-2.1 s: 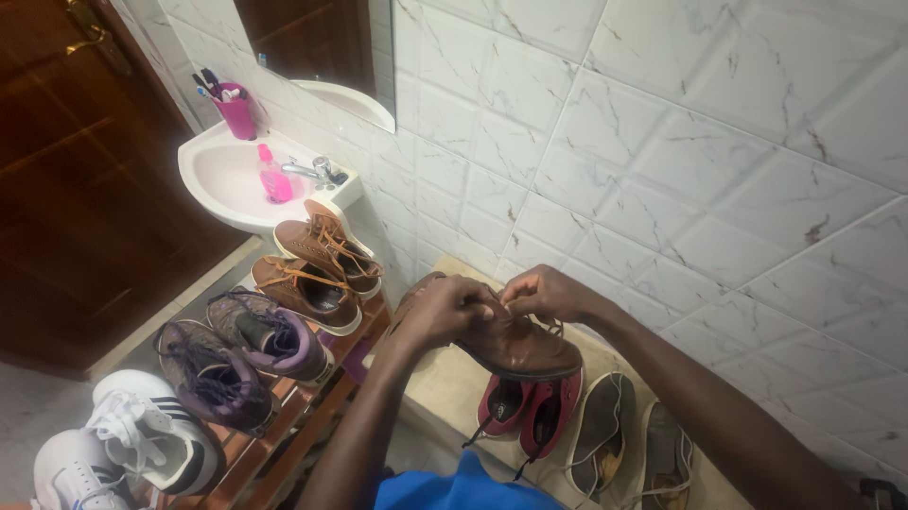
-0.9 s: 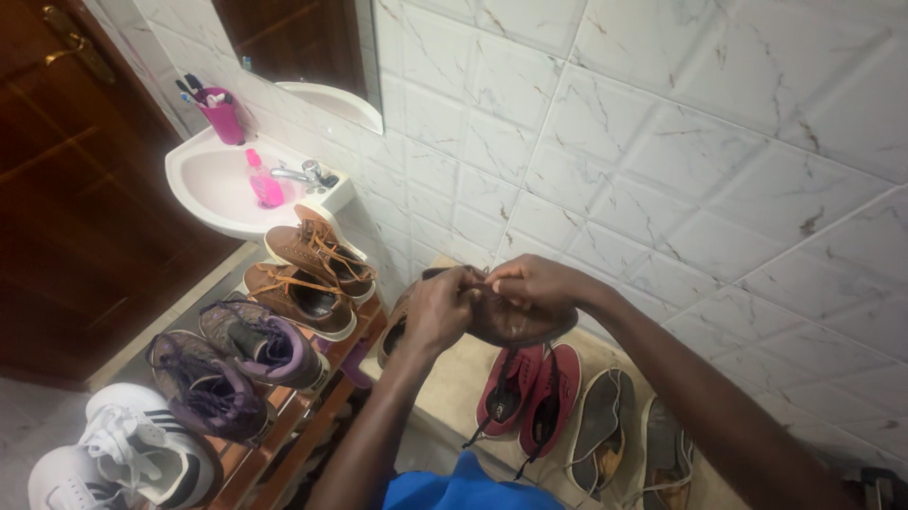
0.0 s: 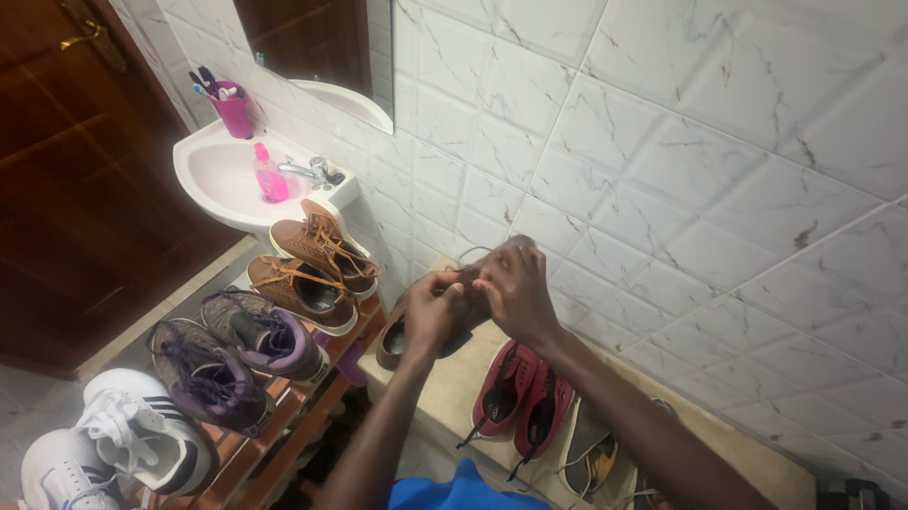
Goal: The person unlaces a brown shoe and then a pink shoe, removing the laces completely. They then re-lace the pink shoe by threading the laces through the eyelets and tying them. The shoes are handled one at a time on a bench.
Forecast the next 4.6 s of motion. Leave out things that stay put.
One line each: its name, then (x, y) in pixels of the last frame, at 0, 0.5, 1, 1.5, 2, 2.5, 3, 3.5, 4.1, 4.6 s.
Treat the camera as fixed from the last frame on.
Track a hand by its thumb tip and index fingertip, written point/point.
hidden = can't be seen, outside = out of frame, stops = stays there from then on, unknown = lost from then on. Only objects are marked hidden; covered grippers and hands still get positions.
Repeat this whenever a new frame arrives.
brown leather dress shoe: (471, 295) (455, 285) (456, 261) (469, 269) (475, 263) (477, 259) (476, 266) (444, 272) (434, 283) (446, 290)
thin brown shoelace: (470, 269) (469, 283) (499, 303) (529, 293) (470, 298) (468, 295) (476, 286) (461, 291) (473, 259) (447, 307)
left hand: (457, 288)/(458, 282) (433, 299)/(431, 289) (432, 283)/(444, 269) (451, 305)/(447, 300) (453, 304)/(472, 299) (450, 288)/(472, 296) (468, 288)/(483, 298) (464, 293)/(486, 305) (448, 292)/(461, 292) (467, 300)/(478, 288)
right hand: (477, 284)/(487, 278) (567, 259)/(552, 265) (579, 250)/(574, 271) (617, 243)/(619, 247) (484, 299)/(480, 295) (470, 301)/(466, 295) (485, 293)/(476, 284) (477, 288)/(474, 302) (516, 206)/(508, 221) (441, 294)/(454, 289)

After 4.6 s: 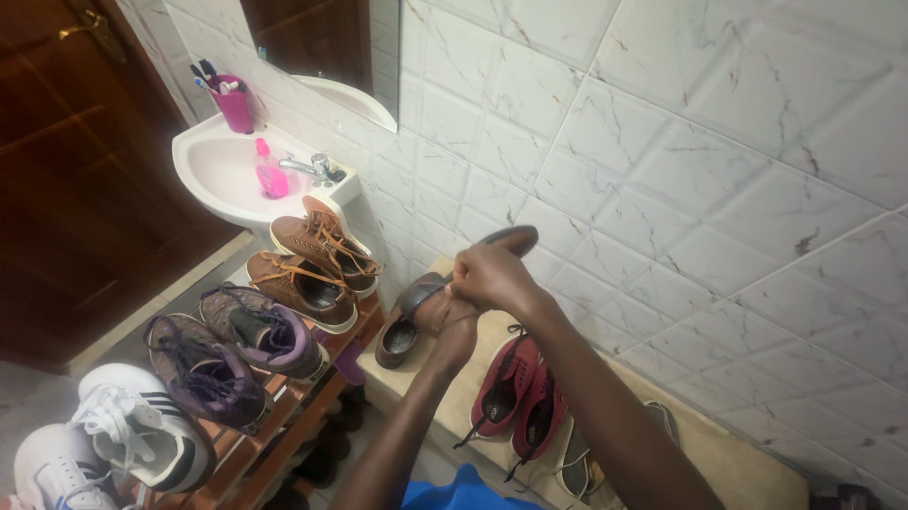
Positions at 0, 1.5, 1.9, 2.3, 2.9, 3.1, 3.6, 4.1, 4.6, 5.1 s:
brown leather dress shoe: (451, 286) (481, 320) (491, 316) (493, 317) (506, 327) (509, 330) (522, 333) (523, 341) stops
thin brown shoelace: (454, 303) (501, 268) (481, 277) (474, 272) (481, 277) (497, 282) (505, 288) (503, 288) (509, 298) (510, 289)
left hand: (472, 297)/(483, 285) (458, 313)/(459, 289) (464, 310)/(463, 299) (473, 296)/(472, 290) (483, 302)/(474, 291) (488, 303)/(481, 296) (492, 310)/(495, 306) (489, 308)/(500, 301) (502, 305)/(507, 301) (499, 302)/(507, 299)
right hand: (448, 290)/(462, 285) (564, 188)/(556, 184) (494, 258)/(491, 261) (494, 279)/(484, 276) (497, 291)/(491, 291) (506, 281)/(502, 287) (516, 297)/(513, 301) (515, 299)/(519, 307) (524, 301)/(527, 308) (523, 301)/(520, 307)

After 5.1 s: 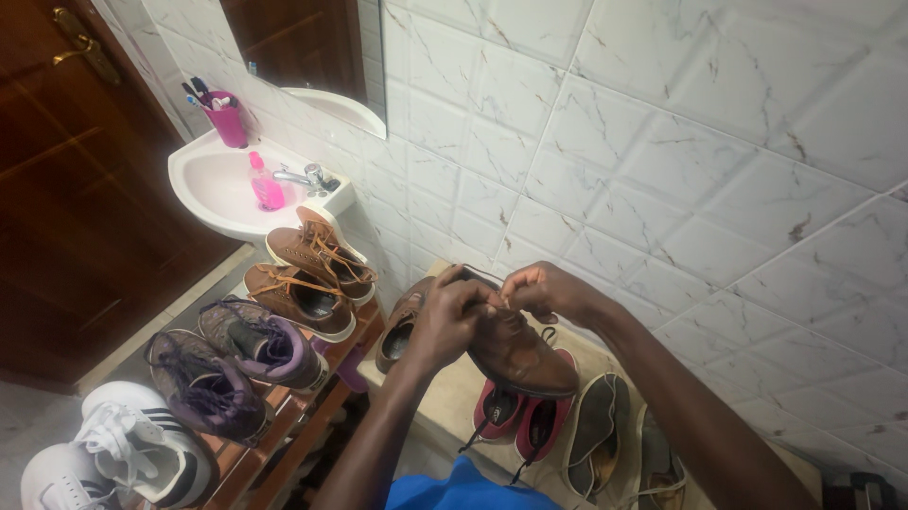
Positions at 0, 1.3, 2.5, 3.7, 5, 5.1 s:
brown leather dress shoe: (511, 347) (503, 362) (496, 336) (474, 289) stops
thin brown shoelace: (498, 293) (506, 310) (479, 294) (447, 281) (450, 304) (456, 305)
left hand: (488, 307)/(495, 304) (501, 316)/(498, 308) (472, 299)/(468, 297) (446, 297)/(444, 298) (426, 306)/(433, 301) (425, 296)/(444, 294)
right hand: (512, 304)/(510, 311) (518, 310)/(515, 317) (494, 303)/(483, 301) (447, 295)/(460, 295) (453, 318)/(464, 306) (443, 324)/(468, 294)

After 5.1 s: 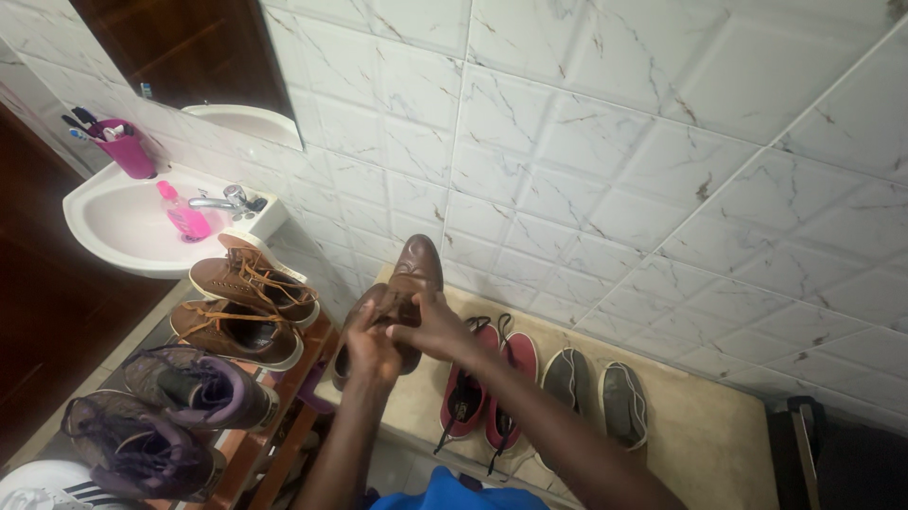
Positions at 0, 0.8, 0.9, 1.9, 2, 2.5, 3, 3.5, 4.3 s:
brown leather dress shoe: (410, 295) (423, 314) (419, 330) (406, 320) stops
brown leather dress shoe: (357, 329) (357, 329) (357, 329) (371, 296) (375, 302) (374, 309) stops
thin brown shoelace: (400, 310) (419, 331) (418, 333) (412, 350) (414, 346) stops
black shoelace: (460, 398) (460, 398) (460, 398) (460, 398) (460, 398) (460, 398) (461, 370) (486, 347) (508, 331)
left hand: (369, 305)/(390, 300) (402, 322)/(418, 321) (407, 323)/(427, 328) (350, 331)/(351, 320) (358, 328)/(360, 322) (399, 345)/(398, 336) (459, 401)/(440, 400) (483, 375)/(480, 378) (370, 306)/(359, 294)
right hand: (391, 331)/(414, 297) (411, 349)/(427, 337) (420, 350)/(425, 353) (418, 341)/(424, 325) (416, 339)/(420, 325) (462, 343)/(463, 334) (457, 387)/(464, 394) (494, 297)/(492, 306) (658, 287)/(646, 291)

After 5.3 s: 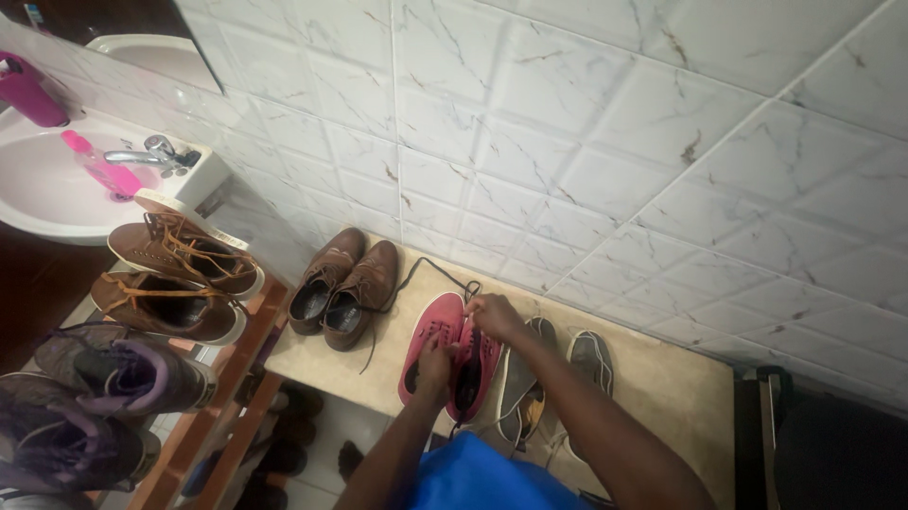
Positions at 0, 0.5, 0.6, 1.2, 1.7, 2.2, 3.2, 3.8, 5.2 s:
pink canvas sneaker: (431, 346) (430, 344) (428, 342) (420, 350) (409, 339) (413, 329) (406, 342) (406, 329) (402, 317)
left hand: (452, 343)/(448, 332) (446, 345)/(446, 325) (444, 344)/(446, 325) (408, 343)/(420, 324) (404, 340)/(412, 321) (409, 325)/(417, 309) (400, 334)/(411, 335) (403, 330)/(406, 337) (394, 327)/(407, 308)
right hand: (474, 314)/(468, 314) (459, 323)/(464, 322) (457, 323)/(462, 323) (427, 322)/(430, 319) (420, 313)/(419, 311) (423, 312)/(420, 311) (393, 336)/(411, 333) (400, 335)/(404, 333) (340, 367)/(337, 367)

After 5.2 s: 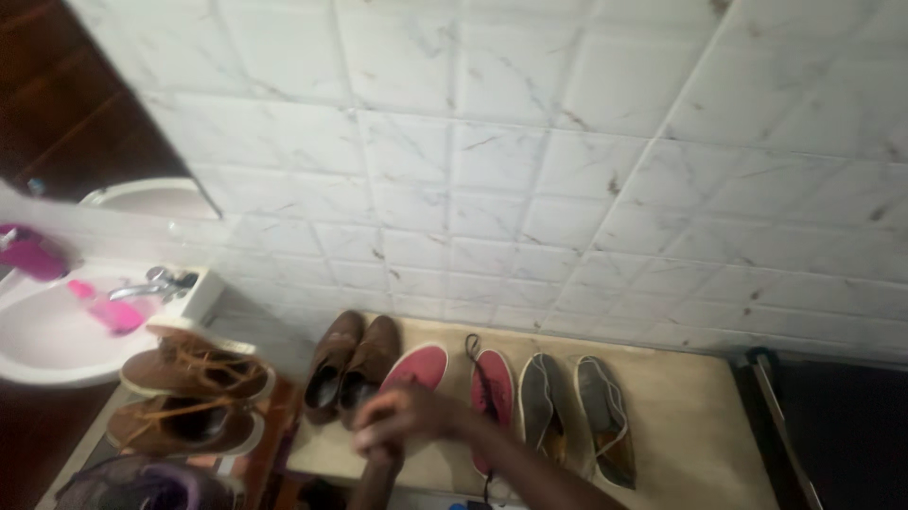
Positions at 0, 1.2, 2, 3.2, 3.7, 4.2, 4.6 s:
pink canvas sneaker: (409, 385) (390, 376) (387, 387) (383, 391) (379, 400) (404, 400) (407, 403)
black shoelace: hidden (438, 365) (449, 374) (421, 398) (411, 404) (407, 385) (423, 388)
left hand: (403, 396)/(412, 375) (389, 385)/(361, 348) (379, 387)/(367, 359) (396, 387)/(382, 351) (392, 388)/(377, 367) (393, 400)/(394, 402) (396, 397)/(396, 394)
right hand: (362, 441)/(359, 443) (499, 324)/(489, 329) (523, 268)/(523, 267) (418, 372)/(420, 372) (402, 385)/(403, 382) (404, 401)/(411, 396) (404, 417)/(416, 434)

